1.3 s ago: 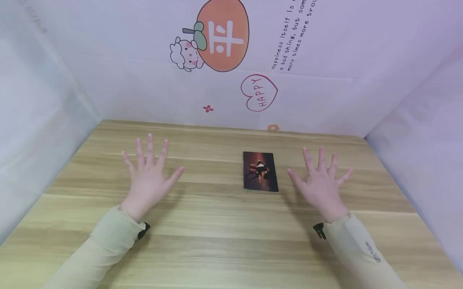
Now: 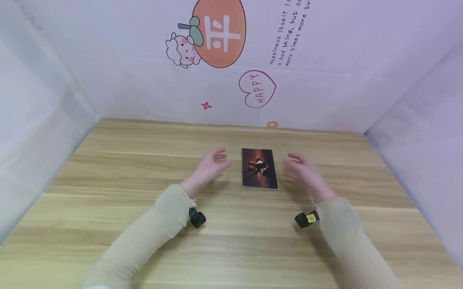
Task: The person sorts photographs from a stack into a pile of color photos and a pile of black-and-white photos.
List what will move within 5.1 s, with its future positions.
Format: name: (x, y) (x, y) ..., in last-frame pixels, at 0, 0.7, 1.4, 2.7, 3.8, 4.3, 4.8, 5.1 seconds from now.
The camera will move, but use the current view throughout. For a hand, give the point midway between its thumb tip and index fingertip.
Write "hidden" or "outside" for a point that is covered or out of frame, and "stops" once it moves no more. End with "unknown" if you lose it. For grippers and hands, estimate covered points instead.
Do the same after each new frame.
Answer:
dark orange color photo: (259, 168) (259, 168) (259, 168) (259, 165) (208, 161) (175, 164) (165, 169) (164, 172)
left hand: (234, 156) (244, 159) (248, 161) (244, 160) (196, 154) (165, 158) (155, 164) (154, 167)
right hand: (291, 157) (282, 161) (280, 162) (282, 159) (231, 155) (198, 159) (187, 165) (187, 167)

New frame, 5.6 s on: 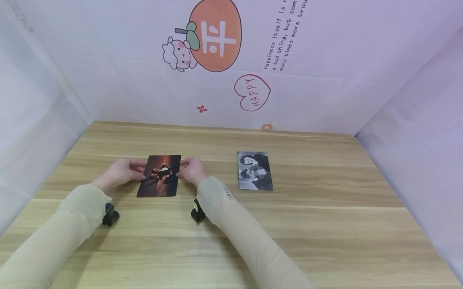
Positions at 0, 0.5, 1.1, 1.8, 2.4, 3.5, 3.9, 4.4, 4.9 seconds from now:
left hand: (151, 171) (150, 170) (159, 164) (191, 167) (220, 168) (241, 169) (244, 170) stops
right hand: (183, 170) (182, 169) (194, 161) (218, 165) (246, 164) (274, 167) (273, 168) stops

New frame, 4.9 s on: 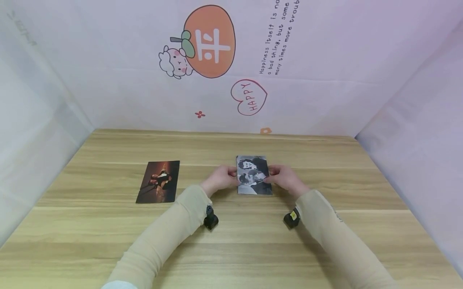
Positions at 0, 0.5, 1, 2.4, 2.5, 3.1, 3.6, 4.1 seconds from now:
black-and-white photo of two faces: (253, 174) (254, 175) (255, 173) (234, 167) (230, 167) (214, 170) (208, 174) (207, 176)
left hand: (244, 176) (245, 177) (246, 175) (222, 167) (218, 166) (202, 169) (197, 173) (197, 176)
right hand: (271, 173) (271, 173) (272, 169) (253, 164) (249, 164) (233, 168) (227, 172) (226, 174)

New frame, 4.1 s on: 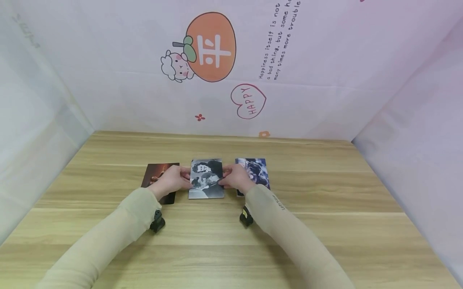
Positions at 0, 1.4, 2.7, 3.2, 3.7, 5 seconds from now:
left hand: (197, 178) (194, 182) (223, 174) (236, 177) (245, 178) (245, 175)
right hand: (225, 176) (224, 172) (249, 174) (261, 177) (271, 175) (271, 175)

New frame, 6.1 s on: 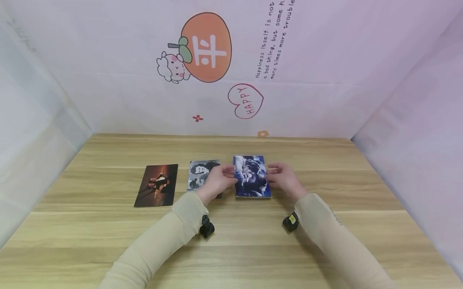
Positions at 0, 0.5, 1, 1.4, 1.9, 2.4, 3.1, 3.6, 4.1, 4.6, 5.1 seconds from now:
blue color photo: (252, 176) (248, 177) (240, 178) (228, 180) (207, 179) (189, 178) (170, 181) (161, 183) (157, 184) stops
left hand: (241, 174) (236, 174) (226, 176) (215, 178) (194, 176) (177, 177) (157, 181) (148, 182) (145, 183) stops
right hand: (271, 172) (268, 172) (259, 173) (247, 176) (228, 175) (211, 173) (191, 175) (183, 179) (180, 180) (180, 181) (181, 176)

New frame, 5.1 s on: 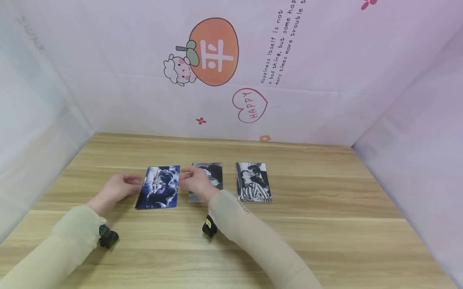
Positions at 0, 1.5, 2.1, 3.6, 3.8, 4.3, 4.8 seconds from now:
left hand: (146, 184) (200, 176) (222, 179) (244, 179) (244, 180) unknown
right hand: (184, 178) (234, 175) (254, 176) (275, 176) stops

